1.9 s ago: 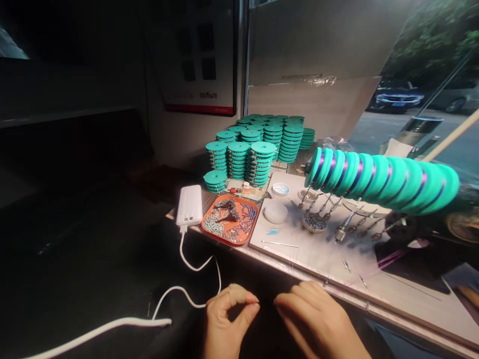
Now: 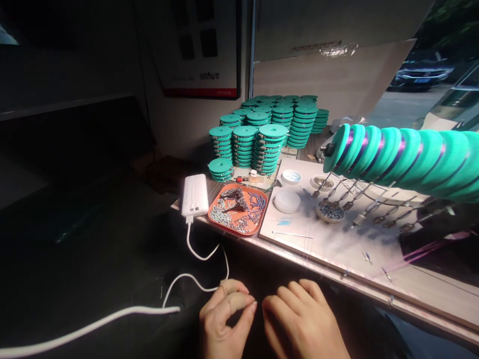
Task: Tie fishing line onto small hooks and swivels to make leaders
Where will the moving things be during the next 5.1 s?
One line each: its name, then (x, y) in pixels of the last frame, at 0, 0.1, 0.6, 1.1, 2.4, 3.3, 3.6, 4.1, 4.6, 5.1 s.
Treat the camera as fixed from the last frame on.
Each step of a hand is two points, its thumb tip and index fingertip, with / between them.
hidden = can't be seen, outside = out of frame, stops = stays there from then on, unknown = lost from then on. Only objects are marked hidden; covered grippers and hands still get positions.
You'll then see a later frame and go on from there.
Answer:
thin fishing line: (260, 302) (260, 302) (258, 303) (257, 303) (256, 300) (257, 298) (260, 295) (289, 289) (304, 291) (331, 289)
left hand: (248, 301)/(255, 307) (248, 300)/(255, 307) (249, 301)/(256, 305) (248, 300)/(257, 308) (245, 302)/(256, 309) (247, 301)/(261, 308) (249, 298)/(263, 310) (278, 284)/(290, 295) (294, 285)/(302, 295) (321, 285)/(334, 288)
right hand: (273, 305)/(270, 319) (273, 305)/(270, 320) (270, 304)/(266, 319) (268, 304)/(268, 321) (265, 302)/(266, 322) (267, 298)/(267, 318) (274, 293)/(269, 314) (360, 270)/(348, 269) (376, 253)/(367, 258) (340, 286)/(340, 300)

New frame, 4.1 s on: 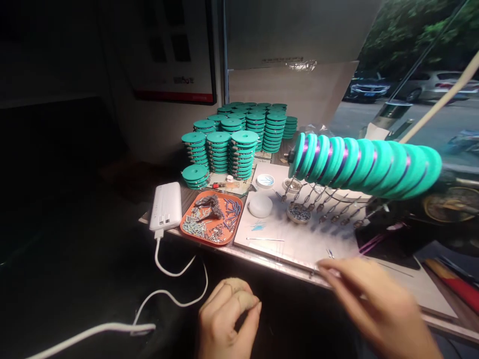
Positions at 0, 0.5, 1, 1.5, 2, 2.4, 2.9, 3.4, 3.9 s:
thin fishing line: (262, 303) (276, 304) (298, 299) (277, 301) (272, 301) (270, 301) (274, 294) (275, 294) (270, 304)
left hand: (251, 300)/(262, 310) (267, 297)/(274, 308) (288, 296)/(299, 299) (273, 298)/(274, 307) (267, 299)/(273, 307) (262, 302)/(271, 309) (262, 295)/(270, 303) (264, 292)/(269, 296) (263, 302)/(269, 308)
right hand: (322, 276)/(313, 274) (337, 255)/(332, 259) (306, 294)/(307, 309) (282, 299)/(278, 308) (276, 298)/(273, 309) (274, 300)/(272, 313) (310, 272)/(302, 275) (311, 267)/(301, 266) (282, 309)/(272, 308)

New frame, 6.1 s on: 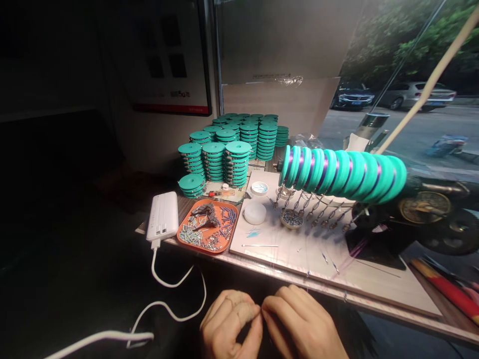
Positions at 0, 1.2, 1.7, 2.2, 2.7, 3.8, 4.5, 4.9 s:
thin fishing line: (261, 307) (258, 307) (260, 305) (262, 307) (262, 309) (253, 309) (249, 306) (248, 306)
left hand: (252, 309)/(262, 315) (248, 307)/(260, 315) (247, 304)/(257, 314) (250, 305)/(258, 310) (251, 308)/(260, 319) (248, 306)/(250, 320) (243, 308)/(248, 303) (245, 308)/(249, 307)

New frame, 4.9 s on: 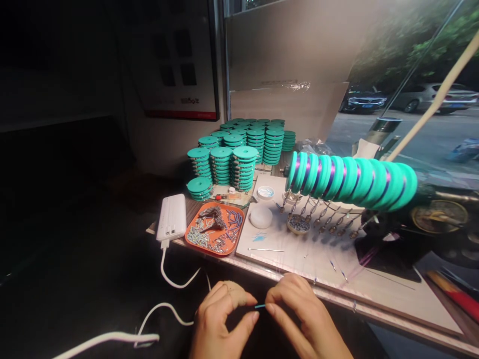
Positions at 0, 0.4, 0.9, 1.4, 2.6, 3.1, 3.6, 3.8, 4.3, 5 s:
thin fishing line: (254, 307) (257, 307) (256, 309) (254, 306) (256, 306) (257, 306) (249, 296) (252, 294) (257, 292) (254, 285)
small blue rig sleeve: (260, 306) (261, 306) (262, 307) (259, 305) (259, 306) (259, 306) (257, 299) (259, 296) (261, 294) (261, 289)
left hand: (251, 310)/(255, 309) (251, 307)/(256, 315) (251, 305)/(254, 319) (249, 308)/(252, 312) (253, 302)/(257, 314) (255, 300)/(255, 312) (250, 293)/(253, 292) (261, 300)/(257, 297) (257, 289)/(255, 288) (266, 295)/(260, 287)
right hand: (271, 302)/(271, 315) (270, 302)/(269, 315) (267, 306)/(266, 314) (268, 302)/(269, 314) (266, 306)/(266, 315) (266, 303)/(265, 314) (270, 301)/(268, 312) (268, 297)/(267, 309) (269, 297)/(265, 305) (270, 293)/(270, 304)

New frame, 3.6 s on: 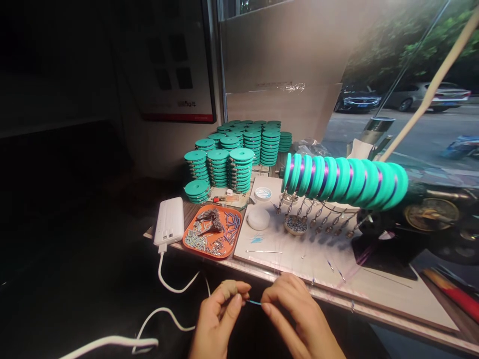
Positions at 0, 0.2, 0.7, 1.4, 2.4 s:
thin fishing line: (247, 300) (250, 298) (255, 296) (252, 288) (261, 295)
small blue rig sleeve: (255, 303) (257, 300) (259, 298) (259, 293) hidden
left hand: (248, 297)/(252, 296) (258, 304)/(255, 300) (255, 293)/(253, 291) (263, 298)/(258, 290) (260, 291)/(257, 300)

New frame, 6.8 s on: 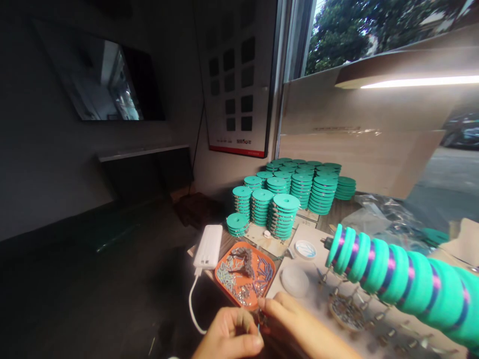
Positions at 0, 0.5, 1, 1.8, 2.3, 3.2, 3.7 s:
clear lighter with metal top: (265, 322) (265, 322) (264, 321) (280, 345) (287, 349) (279, 327) (279, 326)
left hand: (262, 344)/(255, 348) (261, 346)/(256, 348) (262, 345)/(259, 350) (257, 311)/(259, 321) (270, 322)/(269, 326) (274, 340)/(269, 349) (273, 345)/(273, 349)

